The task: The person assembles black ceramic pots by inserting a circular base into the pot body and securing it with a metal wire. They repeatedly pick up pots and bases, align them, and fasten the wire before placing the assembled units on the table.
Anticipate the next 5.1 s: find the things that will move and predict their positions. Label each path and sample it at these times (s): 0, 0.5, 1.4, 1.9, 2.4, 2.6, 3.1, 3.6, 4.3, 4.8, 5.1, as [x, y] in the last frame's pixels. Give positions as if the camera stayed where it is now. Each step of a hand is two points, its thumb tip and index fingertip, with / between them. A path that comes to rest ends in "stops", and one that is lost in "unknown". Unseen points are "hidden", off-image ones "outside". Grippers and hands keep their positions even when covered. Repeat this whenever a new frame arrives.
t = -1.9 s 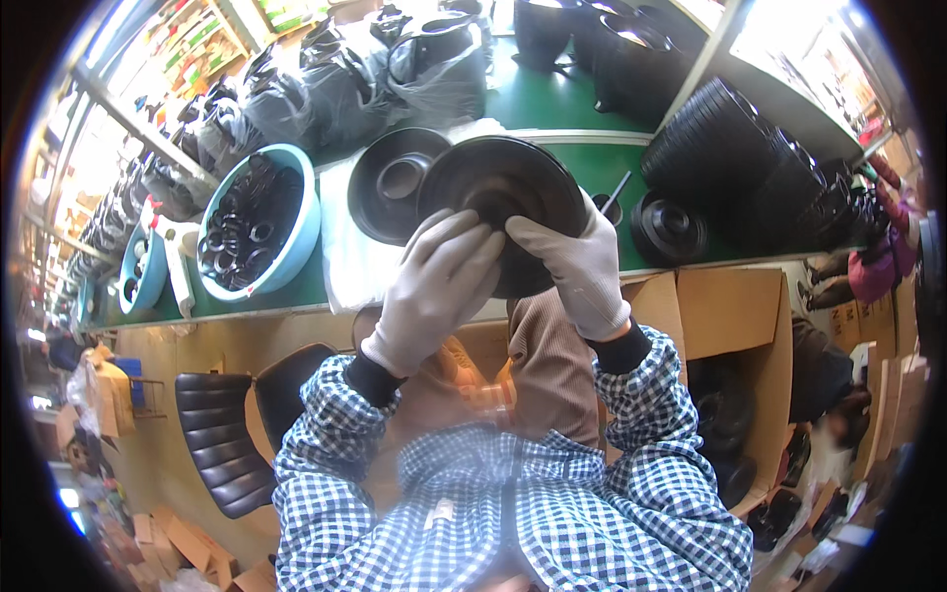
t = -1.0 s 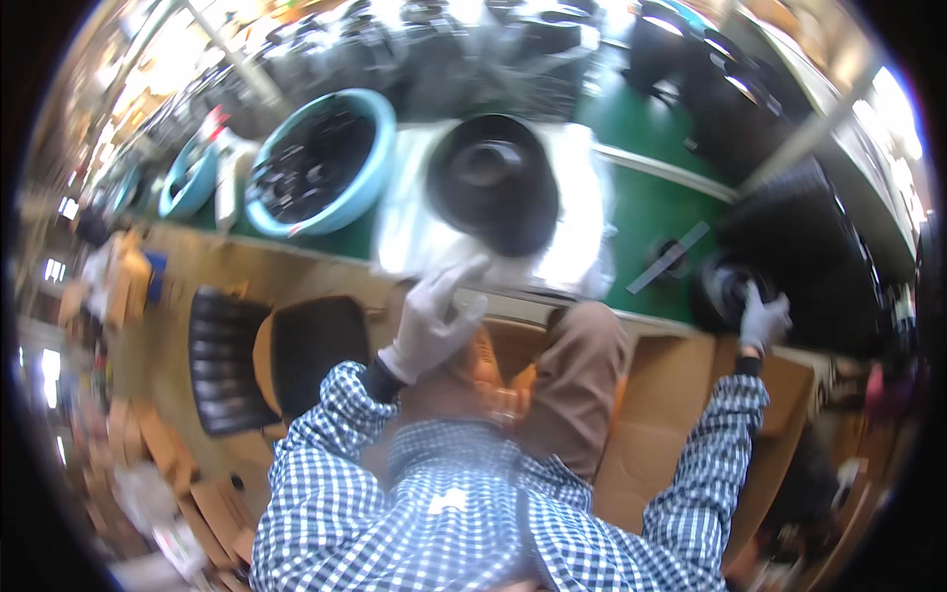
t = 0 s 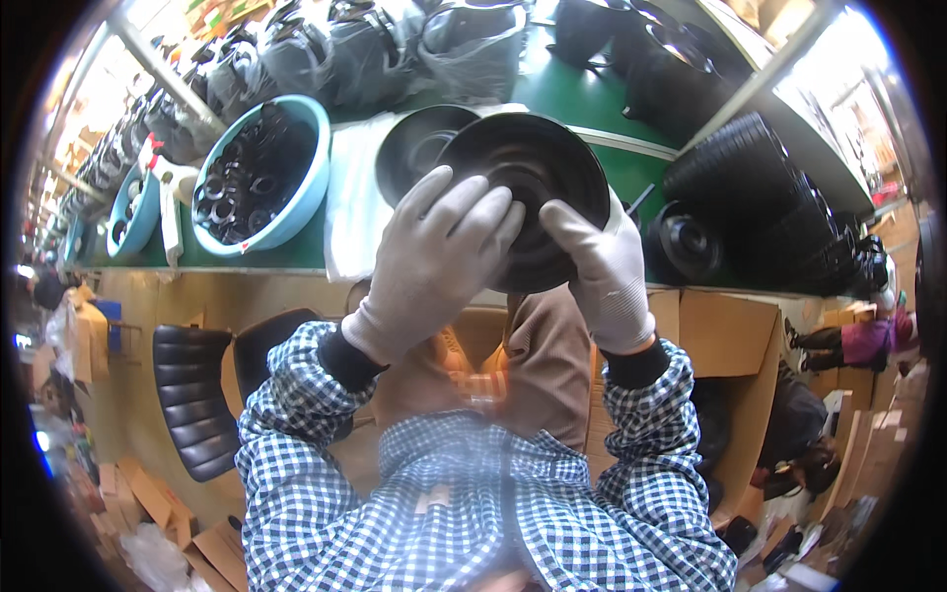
black round lid: [522, 197] [600, 290] [690, 237] [690, 237] [690, 237] [690, 237] hidden hidden hidden hidden hidden
black round lid: [429, 155] [429, 155] [448, 165] [484, 194] [569, 278] [622, 273] [696, 234] stops
black round lid: hidden hidden hidden [433, 162] [433, 162] [433, 162] [433, 162] [452, 164] [547, 263] [579, 278] [625, 268]
small black ring: [513, 200] [583, 297] [694, 233] [694, 233] [694, 233] [694, 233] hidden hidden hidden hidden hidden
small black ring: hidden hidden hidden [387, 228] [572, 290] [632, 278] [675, 249] [701, 230] stops
small black ring: hidden hidden hidden hidden hidden hidden hidden hidden [550, 265] [603, 291] [627, 268]
left hand: [495, 247]/[516, 210] [587, 289]/[550, 216] [259, 219]/[256, 208] [362, 217]/[361, 189] [560, 273]/[532, 209] [579, 263]/[555, 205] [313, 242]/[301, 217] [256, 217]/[259, 213] [507, 255]/[518, 237] [567, 265]/[521, 192] [583, 247]/[552, 194]
right hand: [551, 199]/[554, 169] [619, 304]/[636, 266] [512, 156]/[520, 150] [546, 175]/[550, 155] [592, 295]/[612, 250] [650, 282]/[663, 255] [693, 213]/[728, 214] [512, 136]/[520, 145] [550, 276]/[573, 234] [585, 307]/[602, 262] [645, 284]/[662, 252]

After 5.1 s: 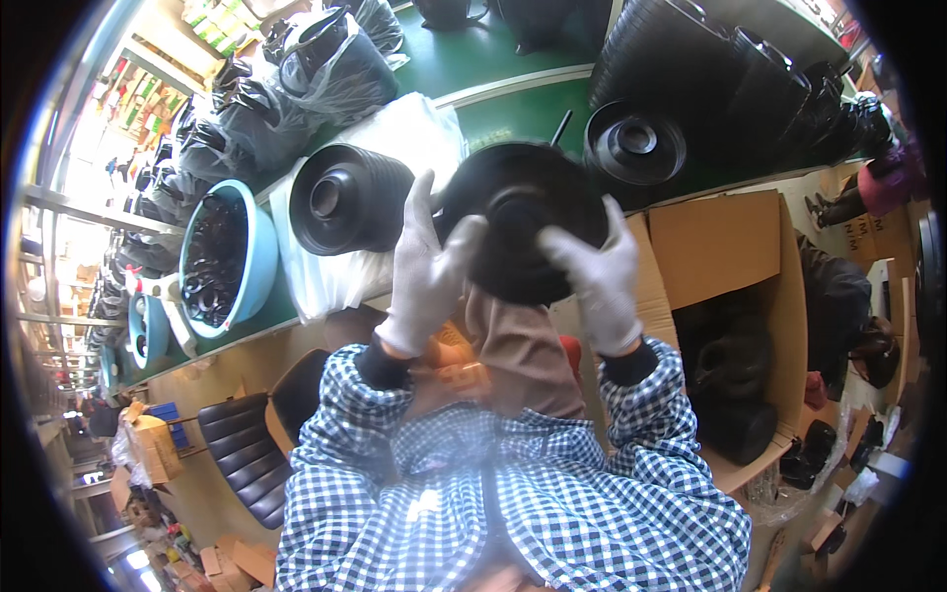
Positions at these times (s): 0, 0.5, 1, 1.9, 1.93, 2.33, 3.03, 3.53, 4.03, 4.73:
black round lid: [521, 223] [504, 215] [518, 234] [482, 129] stops
black round lid: [330, 198] [330, 198] [330, 198] [330, 198] [330, 198] [330, 198] [376, 223] [441, 258] [580, 176] [634, 138]
small black ring: [518, 223] [492, 212] [507, 228] [473, 122] [474, 126] hidden hidden [484, 129] stops
small black ring: hidden hidden hidden hidden hidden hidden [298, 280] [437, 272] [579, 176] [636, 132]
left hand: [464, 221]/[428, 177] [454, 245]/[433, 194] [498, 235]/[474, 193] [386, 319]/[392, 295] [374, 332]/[381, 308] [227, 295]/[220, 284] [266, 286]/[285, 282] [411, 286]/[341, 203] [427, 247]/[401, 197] [234, 297]/[233, 279]
right hand: [554, 230]/[573, 184] [535, 209]/[544, 165] [542, 219]/[568, 181] [518, 103]/[525, 110] [513, 105]/[520, 111] [439, 120]/[430, 109] [392, 196]/[397, 172] [448, 275]/[468, 224] [596, 183]/[608, 157] [409, 165]/[420, 156]

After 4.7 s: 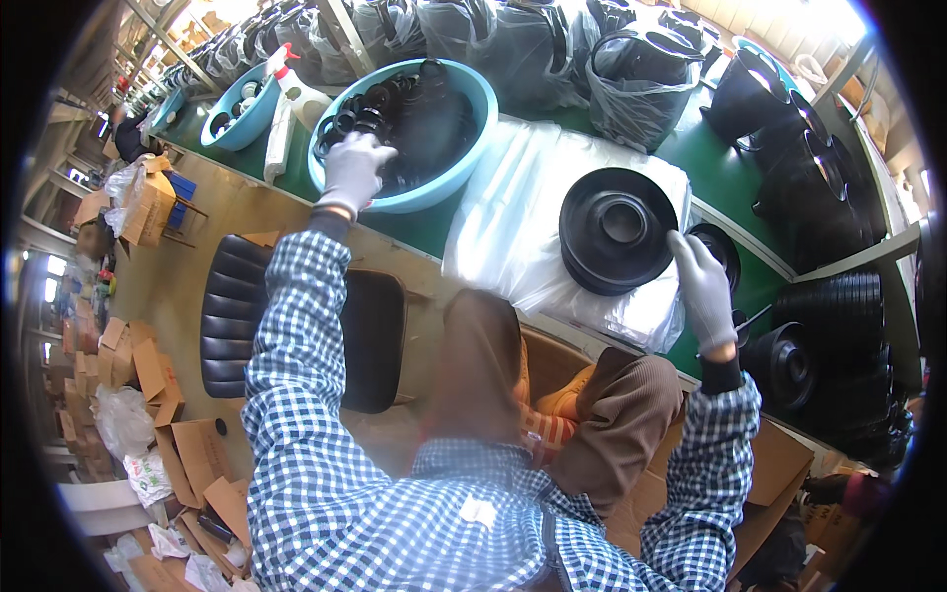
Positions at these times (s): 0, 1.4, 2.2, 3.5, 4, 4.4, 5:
black round lid: [618, 226] [725, 385] [788, 352] [819, 390] [819, 390] hidden hidden
black round lid: hidden [625, 233] [625, 233] [709, 359] [788, 376] [794, 354] [802, 364]
small black ring: hidden [733, 402] [790, 352] [823, 388] hidden hidden hidden
small black ring: hidden hidden hidden [712, 369] [788, 374] [797, 352] [807, 363]
left hand: [377, 173]/[391, 156] [723, 373]/[738, 294] [520, 261]/[529, 228] [718, 352]/[751, 288] [698, 331]/[696, 275] [424, 207]/[421, 176] [372, 176]/[368, 170]
right hand: [674, 249]/[675, 242] [730, 412]/[761, 382] [800, 364]/[822, 372] [715, 385]/[738, 355] [790, 390]/[809, 370] [809, 356]/[841, 357] [670, 225]/[673, 225]

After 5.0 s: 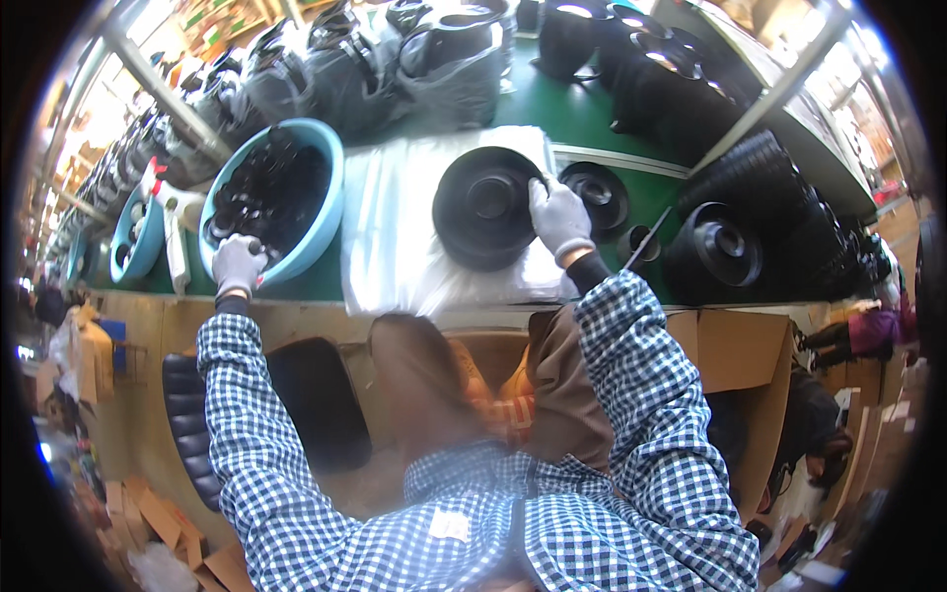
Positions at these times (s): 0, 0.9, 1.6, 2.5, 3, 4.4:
black round lid: [490, 201] [636, 297] [724, 230] [731, 239] [731, 239] hidden
black round lid: hidden [498, 208] [498, 208] [493, 204] [545, 250] [734, 234]
small black ring: hidden [617, 303] [721, 224] [734, 235] [734, 235] hidden
left hand: [262, 253]/[257, 248] [602, 295]/[575, 232] [459, 277]/[467, 251] [271, 264]/[274, 248] [477, 271]/[482, 243] [257, 305]/[244, 288]
right hand: [533, 180]/[539, 179] [645, 318]/[660, 271] [734, 214]/[757, 219] [526, 192]/[541, 191] [582, 247]/[589, 216] [764, 227]/[795, 215]

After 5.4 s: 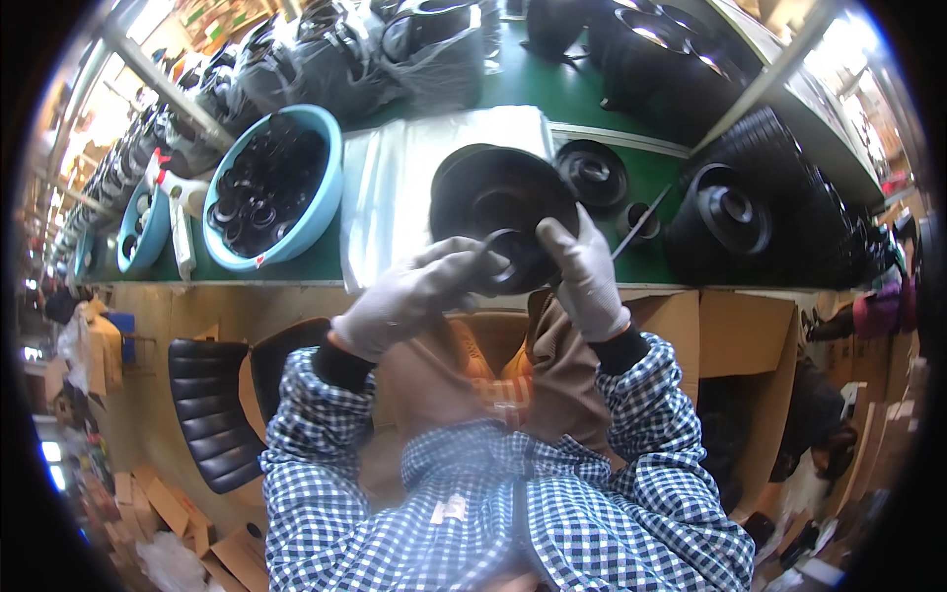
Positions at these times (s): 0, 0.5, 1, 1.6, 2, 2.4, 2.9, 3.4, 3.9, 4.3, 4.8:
black round lid: [505, 221] [580, 251] [654, 235] [738, 205] [740, 206] [740, 206] [740, 206] [740, 206] [740, 206] hidden hidden
black round lid: [459, 166] [459, 166] [459, 166] [459, 166] [459, 166] [508, 179] [575, 186] [643, 286] [698, 283] [746, 208] [763, 237]
small black ring: [506, 258] [572, 261] [652, 232] [715, 212] [744, 202] [744, 202] [744, 202] [744, 202] [744, 202] hidden hidden
small black ring: hidden hidden hidden hidden hidden hidden [551, 236] [665, 309] [716, 294] [752, 205] [768, 234]
left hand: [459, 256]/[488, 252] [566, 270]/[527, 194] [550, 216]/[535, 190] [296, 269]/[294, 248] [293, 225]/[280, 213] [262, 205]/[253, 198] [525, 220]/[525, 198] [611, 274]/[564, 189] [635, 265]/[611, 201] [472, 274]/[473, 244] [290, 200]/[303, 175]
right hand: [538, 230]/[541, 194] [595, 274]/[608, 237] [671, 245]/[680, 216] [751, 192]/[785, 181] [551, 178]/[561, 151] [552, 153]/[549, 149] [593, 180]/[605, 157] [646, 296]/[658, 257] [700, 262]/[717, 236] [754, 196]/[778, 203] [603, 223]/[606, 180]

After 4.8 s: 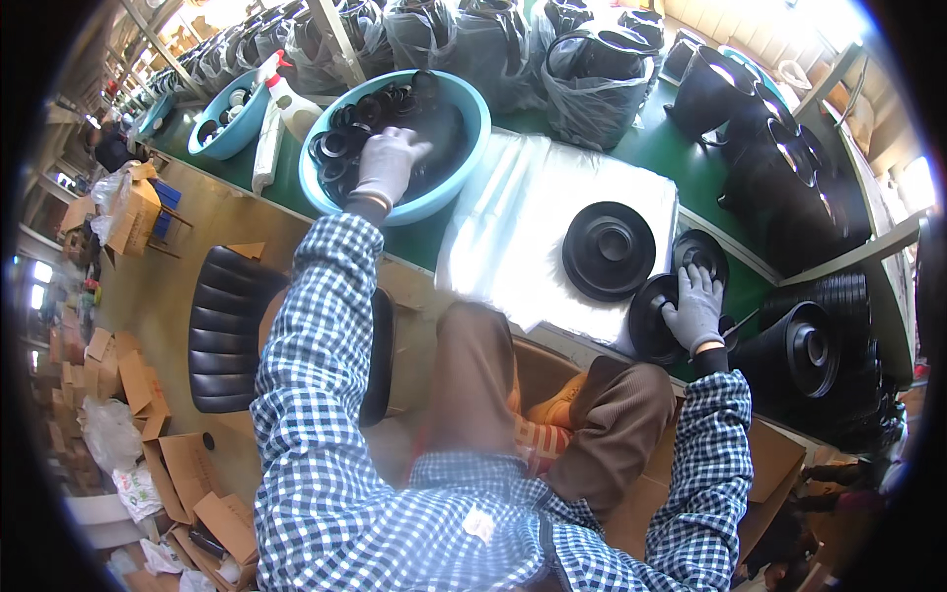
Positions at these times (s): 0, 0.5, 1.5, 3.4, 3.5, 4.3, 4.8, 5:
black round lid: [663, 318] [663, 319] [714, 335] [798, 309] stops
black round lid: [610, 247] [610, 247] [610, 247] [659, 294] [664, 299] [677, 316] [676, 324] [680, 317]
small black ring: hidden [432, 172] [704, 339] [803, 305] stops
small black ring: hidden hidden hidden [670, 300] [675, 305] [678, 325] [676, 334] [685, 336]
left hand: [403, 162]/[425, 147] [425, 172]/[425, 149] [687, 327]/[689, 273] [633, 326]/[659, 317] [637, 332]/[662, 324] [667, 328]/[660, 267] [670, 336]/[662, 276] [665, 351]/[663, 279]
right hand: [670, 305]/[686, 267] [670, 307]/[678, 278] [722, 359]/[734, 326] [674, 306]/[697, 280] [678, 311]/[701, 287] [698, 332]/[721, 309] [692, 335]/[720, 313] [744, 333]/[752, 306]

